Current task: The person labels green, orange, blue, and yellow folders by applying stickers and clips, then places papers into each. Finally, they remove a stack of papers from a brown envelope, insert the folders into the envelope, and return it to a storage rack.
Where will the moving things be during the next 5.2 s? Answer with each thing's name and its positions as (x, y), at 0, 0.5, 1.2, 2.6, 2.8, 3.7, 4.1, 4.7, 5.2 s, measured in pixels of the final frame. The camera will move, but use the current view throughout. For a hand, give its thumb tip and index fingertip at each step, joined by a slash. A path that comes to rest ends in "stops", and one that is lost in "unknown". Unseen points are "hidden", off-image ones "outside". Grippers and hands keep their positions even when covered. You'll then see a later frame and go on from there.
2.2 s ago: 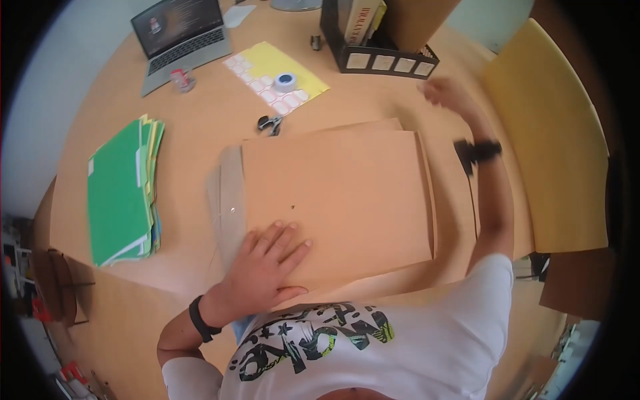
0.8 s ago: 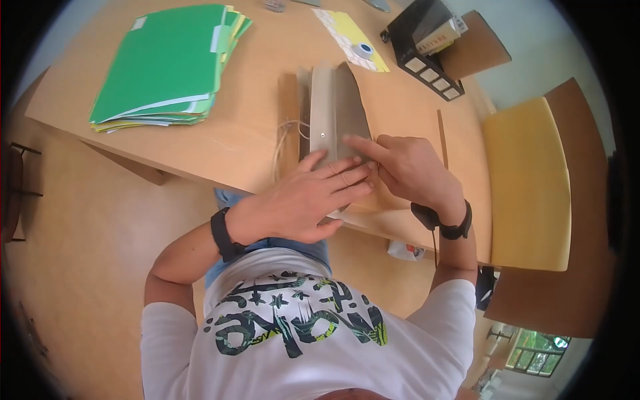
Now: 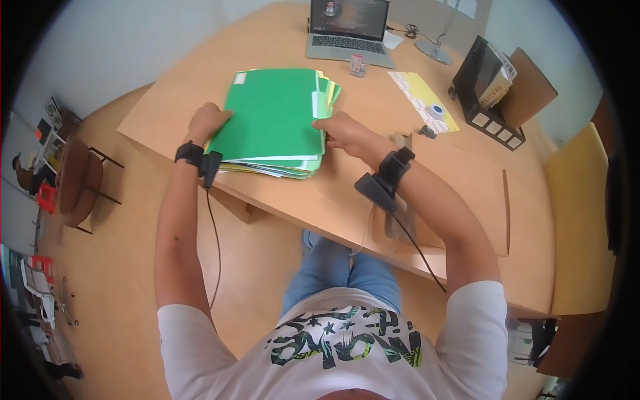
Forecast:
stack of folders with green cover: (272, 117) (273, 114) (266, 101) (304, 114) (293, 117) (304, 107) (306, 113) (280, 128) (296, 164)
left hand: (230, 113)/(216, 120) (236, 112)/(225, 122) (228, 96)/(226, 99) (265, 129)/(225, 95) (259, 127)/(205, 88) (254, 135)/(240, 123) (252, 144)/(250, 132) (229, 173)/(236, 151) (231, 190)/(244, 169)
right hand: (316, 126)/(316, 126) (304, 128)/(307, 127) (305, 113)/(306, 115) (345, 100)/outside (321, 123)/(332, 6) (368, 123)/(364, 108) (366, 132)/(361, 115) (358, 136)/(344, 107) (443, 160)/(390, 152)

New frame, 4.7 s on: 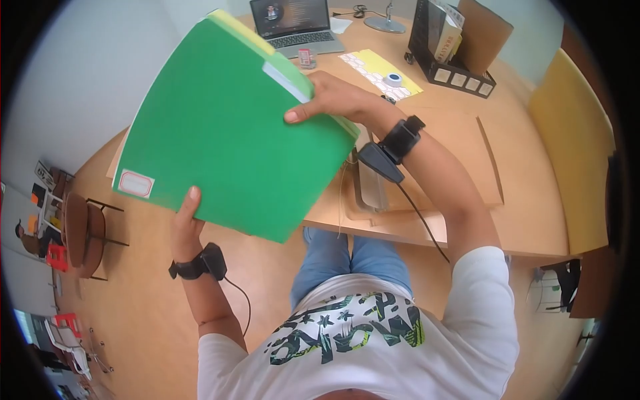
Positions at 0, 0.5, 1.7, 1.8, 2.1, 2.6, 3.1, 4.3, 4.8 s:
brown paper envelope: (440, 160) (440, 160) (440, 160) (440, 160) (440, 160) (421, 168) (430, 175) (430, 146) (432, 146)
stack of folders with green cover: (232, 135) (253, 164) (255, 161) (252, 154) (252, 159) (251, 143) (287, 155) (285, 146) (298, 148)
left hand: (190, 185)/(195, 165) (193, 199)/(203, 179) (204, 193)/(192, 172) (195, 193)/(190, 167) (195, 194)/(190, 170) (188, 185)/(193, 172) (206, 175)/(222, 170) (204, 171)/(213, 163) (230, 165)/(238, 159)
right hand: (288, 120)/(277, 99) (378, 116)/(334, 127) (311, 163)/(303, 136) (313, 152)/(305, 133) (314, 154)/(306, 144) (399, 157)/(377, 146) (403, 162)/(389, 158) (392, 168)/(385, 163) (391, 171)/(387, 164)

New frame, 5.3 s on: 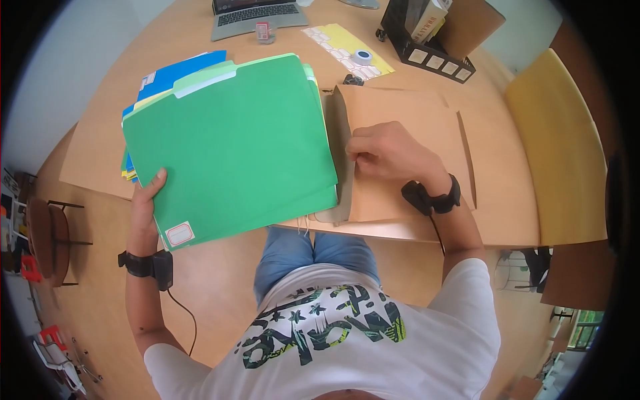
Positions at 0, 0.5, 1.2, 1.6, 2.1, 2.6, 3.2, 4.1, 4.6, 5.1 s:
brown paper envelope: (402, 145) (410, 151) (399, 167) (401, 162) (403, 160) (409, 102) (379, 164) (366, 144) (364, 147) (382, 137)
stack of folders with green cover: (233, 150) (243, 170) (201, 147) (192, 152) (192, 152) (196, 150) (196, 155) (206, 165) (196, 157) (222, 154)
left hand: (163, 170)/(167, 155) (167, 169)/(174, 157) (124, 191)/(139, 178) (119, 201)/(132, 188) (118, 203)/(132, 191) (122, 202)/(136, 189) (124, 206)/(137, 193) (133, 203)/(149, 195) (128, 191)/(141, 177) (150, 187)/(160, 176)
right hand: (364, 158)/(362, 156) (369, 161)/(359, 154) (397, 126)/(385, 92) (400, 134)/(388, 102) (418, 123)/(409, 100) (443, 165)/(443, 163) (346, 154)/(329, 151) (345, 146)/(337, 143) (358, 160)/(341, 157) (354, 155)/(343, 153)

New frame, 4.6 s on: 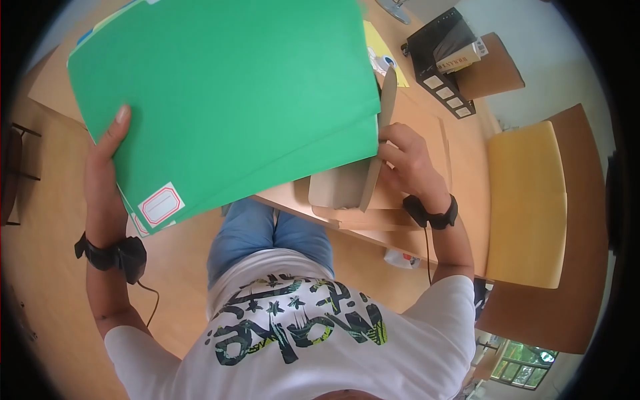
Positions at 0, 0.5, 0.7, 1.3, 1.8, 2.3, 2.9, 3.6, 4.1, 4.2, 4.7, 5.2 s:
brown paper envelope: (405, 150) (416, 149) (420, 149) (422, 163) (426, 156) (425, 158) (425, 152) (425, 150) (424, 149) (422, 148) (418, 157) (426, 168)
stack of folders with green cover: (230, 95) (254, 103) (263, 100) (265, 78) (261, 122) (265, 132) (291, 111) (278, 140) (284, 140) (288, 138) (283, 133) (293, 128)
blue folder: hidden hidden hidden hidden hidden (274, 51) (199, 82) stops
left hand: (127, 108)/(144, 97) (158, 112)/(166, 104) (156, 110)/(169, 105) (139, 102)/(165, 93) (175, 117)/(188, 115) (195, 126)/(177, 97) (234, 108)/(252, 72) (328, 88)/(313, 69) (347, 103)/(353, 74) (343, 86)/(352, 56) (186, 159)/(196, 157) (237, 177)/(237, 164)
right hand: (386, 159)/(377, 151) (379, 152)/(375, 147) (373, 152)/(374, 144) (375, 158)/(372, 151) (383, 157)/(380, 153) (372, 156)/(370, 154) stops

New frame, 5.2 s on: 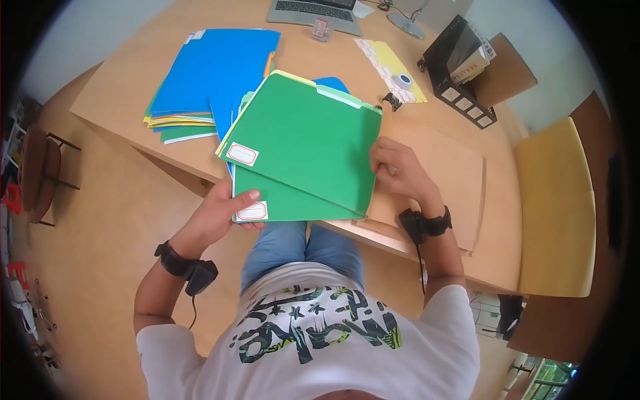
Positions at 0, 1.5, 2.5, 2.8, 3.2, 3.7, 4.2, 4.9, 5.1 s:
brown paper envelope: (435, 178) (438, 167) (438, 167) (438, 167) (438, 167) (438, 167) (431, 193) (447, 193) (446, 182)
stack of folders with green cover: (305, 148) (278, 142) (368, 124) (338, 138) (311, 136) (305, 146) (312, 162) (315, 164) (319, 174)
blue folder: (232, 108) (232, 108) (190, 80) (198, 60) (210, 89) (233, 78) stops
left hand: (257, 191)/(259, 181) (270, 216)/(276, 200) (144, 105)/(142, 87) (143, 70)/(146, 58) (173, 34)/(181, 25) (261, 105)/(274, 108) (264, 145)/(271, 132) (264, 139)/(271, 131) (266, 140)/(270, 133)
right hand: (385, 168)/(376, 164) (298, 76)/(285, 74) (352, 64)/(329, 49) (332, 65)/(315, 52) (323, 74)/(302, 59) (297, 94)/(289, 81) (391, 122)/(388, 108) (386, 109)/(374, 115) (381, 114)/(373, 123)

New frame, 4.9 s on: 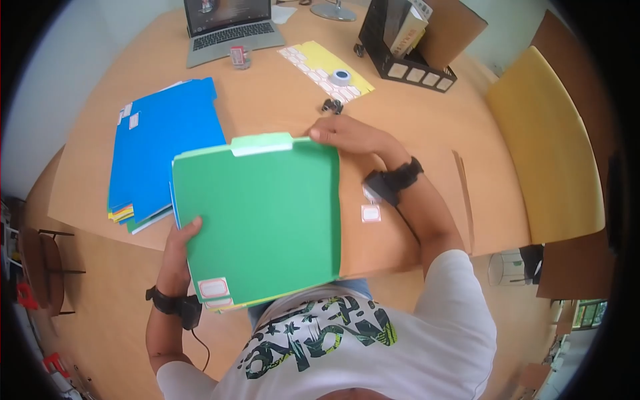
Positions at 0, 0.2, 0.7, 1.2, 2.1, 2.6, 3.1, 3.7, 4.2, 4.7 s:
brown paper envelope: (400, 215) (399, 202) (391, 192) (386, 209) (402, 215) (393, 207) (394, 199) (390, 205) stops
stack of folders with green cover: (258, 220) (266, 227) (268, 226) (261, 231) (258, 246) (259, 225) (277, 222) (274, 227) (266, 214) (274, 230)
left hand: (199, 218)/(208, 201) (202, 217)/(210, 200) (212, 215)/(216, 202) (202, 225)/(208, 209) (208, 231)/(216, 210) (194, 194)/(180, 168) (298, 148)/(300, 142) (307, 171)/(313, 146) (258, 174)/(253, 133) (209, 272)/(226, 265)
right hand: (314, 131)/(308, 137) (311, 138)/(311, 145) (340, 198)/(343, 147) (359, 184)/(356, 131) (348, 136)/(347, 130) (341, 132)/(346, 129) (343, 135)/(345, 133) (345, 140)/(350, 143) (328, 154)/(331, 135) (403, 199)/(412, 149)

